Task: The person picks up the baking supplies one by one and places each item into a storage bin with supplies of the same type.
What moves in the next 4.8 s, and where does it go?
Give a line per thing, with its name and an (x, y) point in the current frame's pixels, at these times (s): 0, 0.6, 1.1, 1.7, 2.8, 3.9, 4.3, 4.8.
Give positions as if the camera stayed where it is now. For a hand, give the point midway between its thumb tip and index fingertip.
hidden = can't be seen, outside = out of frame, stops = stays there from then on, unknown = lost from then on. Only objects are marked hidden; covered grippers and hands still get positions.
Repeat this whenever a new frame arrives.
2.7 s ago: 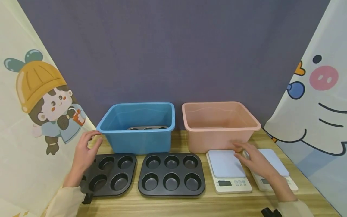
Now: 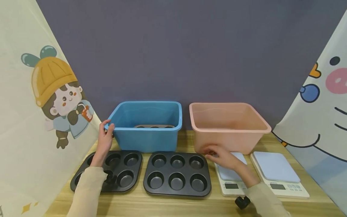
black six-cup muffin pan: (177, 173) (177, 173) (177, 174) (177, 174) (182, 171) (184, 150) (182, 140) (176, 126)
right hand: (206, 155) (200, 159) (199, 158) (200, 157) (199, 145) (210, 128) (210, 117) (206, 104)

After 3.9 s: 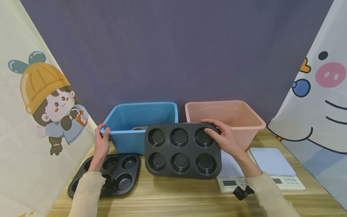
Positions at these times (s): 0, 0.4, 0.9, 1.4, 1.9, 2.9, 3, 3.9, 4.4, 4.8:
black six-cup muffin pan: (181, 150) (178, 139) (172, 126) (164, 113) (156, 106) (143, 108) (142, 109) (142, 124) (142, 126) (144, 128)
right hand: (206, 126) (206, 116) (201, 102) (194, 90) (183, 83) (158, 87) (156, 88) (155, 107) (158, 116) (154, 115)

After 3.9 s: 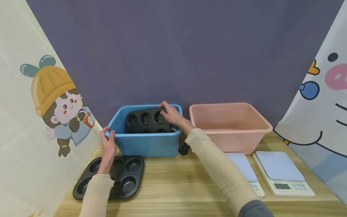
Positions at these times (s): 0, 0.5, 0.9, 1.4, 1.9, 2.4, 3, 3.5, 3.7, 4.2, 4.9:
right hand: (160, 109) (164, 118) (160, 117) (161, 116) (160, 118) (160, 119) (161, 126) (157, 135) (155, 142) (150, 158) (148, 166)

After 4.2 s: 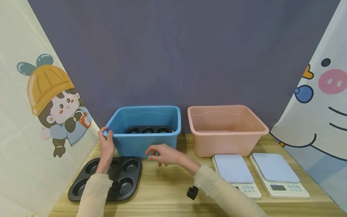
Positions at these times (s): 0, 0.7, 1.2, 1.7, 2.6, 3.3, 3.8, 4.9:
black six-cup muffin pan: (108, 178) (108, 178) (108, 178) (109, 178) (129, 178) (142, 178) (149, 177) (161, 161)
right hand: (147, 159) (145, 167) (140, 168) (138, 170) (155, 166) (168, 165) (174, 157) (186, 137)

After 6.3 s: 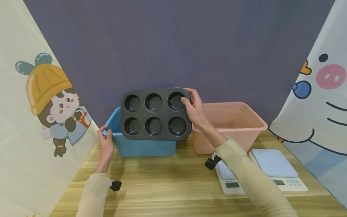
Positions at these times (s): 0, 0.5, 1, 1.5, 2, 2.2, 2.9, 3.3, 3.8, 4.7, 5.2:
black six-cup muffin pan: (154, 114) (147, 106) (145, 104) (142, 113) (142, 120) (143, 120) (148, 129) stops
right hand: (184, 92) (175, 84) (168, 84) (161, 93) (157, 102) (160, 103) (164, 109) (172, 106) (184, 105) (206, 105) (222, 107)

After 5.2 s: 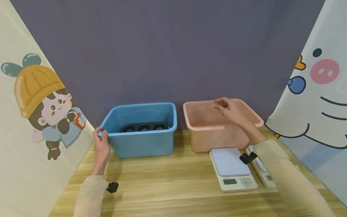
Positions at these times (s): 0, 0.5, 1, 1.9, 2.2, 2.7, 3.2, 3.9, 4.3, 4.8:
left hand: (102, 130) (103, 129) (102, 129) (103, 129) (101, 128) (123, 129) (158, 136) (190, 144) (205, 150) (213, 151)
right hand: (217, 105) (232, 104) (245, 108) (256, 117) (259, 116) stops

